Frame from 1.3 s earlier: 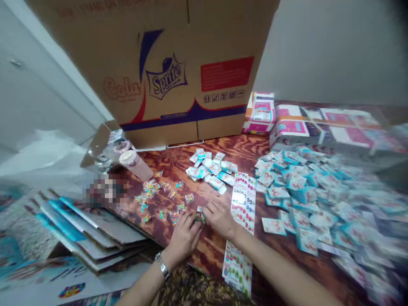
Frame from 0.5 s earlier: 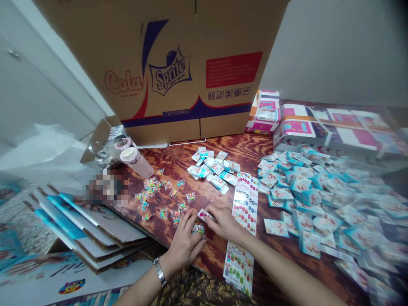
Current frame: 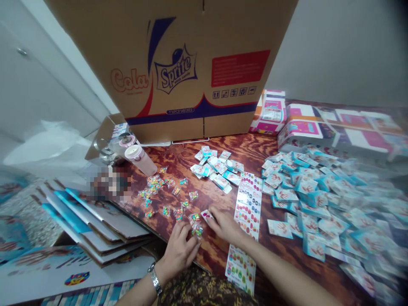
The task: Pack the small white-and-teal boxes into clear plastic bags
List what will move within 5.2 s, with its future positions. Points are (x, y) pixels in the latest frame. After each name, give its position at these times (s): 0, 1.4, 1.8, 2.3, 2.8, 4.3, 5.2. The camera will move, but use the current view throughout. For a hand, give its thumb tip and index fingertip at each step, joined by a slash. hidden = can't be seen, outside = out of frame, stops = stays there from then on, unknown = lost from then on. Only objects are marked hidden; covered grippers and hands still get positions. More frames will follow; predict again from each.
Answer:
small white-and-teal box: hidden hidden (219, 178) (226, 204) (232, 215) (232, 221) (231, 218)
nail sticker sheet: (207, 216) (210, 213) (222, 210) (239, 205) (238, 216) (240, 214) hidden
small packet of colorful candy: (197, 229) hidden hidden (238, 206) (237, 218) hidden hidden
left hand: (196, 244)/(198, 239) (212, 237)/(214, 224) (217, 189)/(227, 181) (223, 206)/(229, 196) (222, 217)/(234, 208) (233, 233)/(245, 223) (229, 228)/(234, 209)
right hand: (207, 217)/(209, 220) (217, 220)/(210, 214) (216, 219)/(212, 218) (244, 207)/(240, 210) (238, 220)/(240, 224) (241, 225)/(236, 210) (240, 218)/(236, 215)

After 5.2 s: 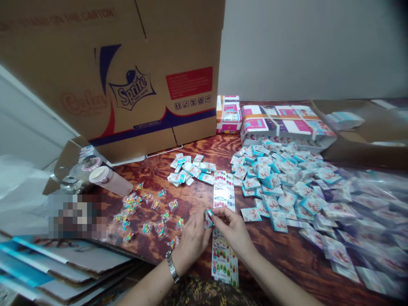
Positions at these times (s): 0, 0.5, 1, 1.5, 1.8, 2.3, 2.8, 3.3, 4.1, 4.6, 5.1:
small white-and-teal box: (208, 218) (215, 219) (221, 203) (226, 190) stops
small white-and-teal box: hidden hidden hidden hidden hidden hidden (180, 178) (180, 178) (180, 178) (180, 182) (194, 203)
nail sticker sheet: hidden hidden (224, 216) (221, 217) (217, 212) (214, 224) (207, 234) (193, 217) (185, 218) (199, 199) (200, 201)
left hand: (207, 227)/(208, 208) (211, 223)/(210, 200) (221, 244)/(225, 228) (218, 241)/(221, 223) (214, 221)/(215, 210) (211, 216)/(213, 212) (200, 235)/(207, 239) (180, 238)/(185, 228) (175, 190)/(179, 178) (180, 185)/(183, 181) (195, 202)/(197, 196)
right hand: (213, 215)/(210, 213) (215, 222)/(212, 209) (220, 218)/(218, 198) (221, 214)/(216, 210) (226, 206)/(218, 203) (217, 219)/(212, 213) (206, 228)/(203, 229) (194, 216)/(192, 218) (187, 221)/(187, 223) (202, 201)/(196, 199) (203, 201)/(198, 199)

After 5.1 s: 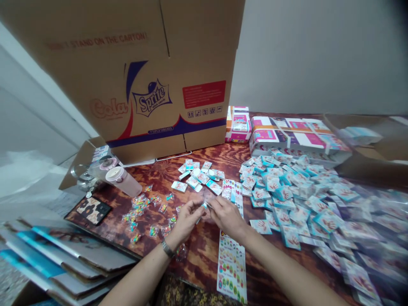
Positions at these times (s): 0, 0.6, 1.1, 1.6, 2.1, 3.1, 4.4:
small white-and-teal box: (203, 208) (204, 236) (203, 234) (209, 228) (211, 226) (215, 222) (238, 200)
nail sticker sheet: (208, 207) (214, 229) (213, 232) (214, 226) (216, 224) hidden hidden
left hand: (205, 207)/(206, 202) (212, 225)/(214, 236) (211, 219)/(215, 228) (204, 235)/(211, 217) (205, 235)/(214, 215) (211, 234)/(216, 220) (224, 236)/(216, 207)
right hand: (212, 207)/(207, 205) (216, 237)/(214, 227) (214, 231)/(210, 222) (216, 225)/(215, 217) (218, 223)/(217, 216) (220, 223)/(215, 210) (247, 197)/(248, 190)

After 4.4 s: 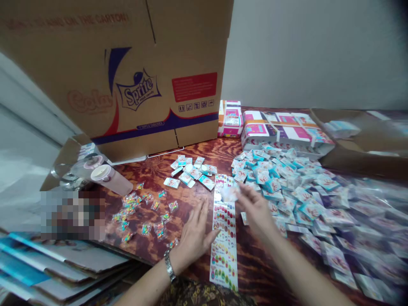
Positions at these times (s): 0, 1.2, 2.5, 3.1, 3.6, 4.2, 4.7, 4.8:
nail sticker sheet: (224, 223) (224, 223) (212, 226) (209, 223) (201, 237) (183, 201) (182, 205) (182, 205)
left hand: (216, 230)/(209, 202) (220, 257)/(222, 240) (209, 216)/(209, 215) (210, 224)/(210, 218) (192, 234)/(198, 237) (189, 221)/(188, 209) (178, 209)/(181, 208) (176, 197)/(177, 192)
right hand: (239, 191)/(240, 184) (218, 202)/(215, 188) (217, 231)/(208, 233) (212, 217)/(210, 219) (200, 237)/(200, 239) (188, 202)/(188, 204) (187, 210)/(186, 210) (186, 209)/(185, 209)

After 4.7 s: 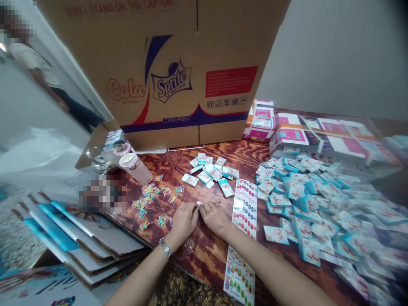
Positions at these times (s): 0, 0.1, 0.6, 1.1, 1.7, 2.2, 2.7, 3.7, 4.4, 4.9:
small white-and-teal box: (190, 179) (190, 179) (197, 185) (215, 209) (222, 230) (222, 229) (228, 229) (238, 235) (241, 235) (242, 229)
nail sticker sheet: (200, 205) (199, 204) (212, 218) (227, 210) (232, 232) (232, 232) (236, 231) hidden hidden hidden
left hand: (196, 208)/(198, 208) (195, 196)/(196, 190) (201, 196)/(198, 192) (208, 218)/(212, 202) (215, 234)/(227, 222) (215, 236)/(228, 222) (220, 235)/(232, 224) (237, 243)/(245, 229) (236, 244)/(250, 234) (231, 239)/(245, 231)
right hand: (204, 211)/(202, 210) (203, 209)/(202, 209) (218, 220)/(212, 218) (229, 214)/(222, 206) (231, 235)/(232, 235) (232, 233)/(229, 232) (239, 234)/(234, 235) (253, 241)/(245, 231) (247, 232)/(245, 227) (250, 234)/(250, 218)

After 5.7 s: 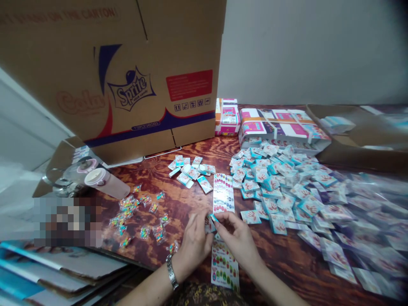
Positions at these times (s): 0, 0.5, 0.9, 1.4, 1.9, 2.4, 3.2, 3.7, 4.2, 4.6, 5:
nail sticker sheet: hidden hidden hidden (225, 223) (222, 226) (215, 224) (216, 228) (207, 222) (197, 228) (194, 226) (194, 230)
small packet of colorful candy: hidden hidden hidden (173, 247) (173, 247) (173, 247) (173, 247) (173, 247) (185, 239) (191, 228) (193, 232)
left hand: (206, 231)/(210, 210) (207, 227)/(211, 204) (213, 225)/(217, 202) (220, 245)/(224, 227) (217, 236)/(215, 211) (213, 215)/(212, 212) (208, 227)/(212, 231) (167, 225)/(172, 223) (188, 248)/(194, 238) (194, 250)/(198, 237) (191, 250)/(196, 237)
right hand: (216, 220)/(213, 218) (218, 231)/(211, 214) (217, 226)/(210, 210) (229, 212)/(228, 193) (224, 217)/(224, 220) (222, 230)/(217, 233) (217, 219)/(213, 221) (206, 222)/(205, 225) (201, 229)/(194, 229) (199, 231)/(193, 228) (200, 238)/(193, 233)

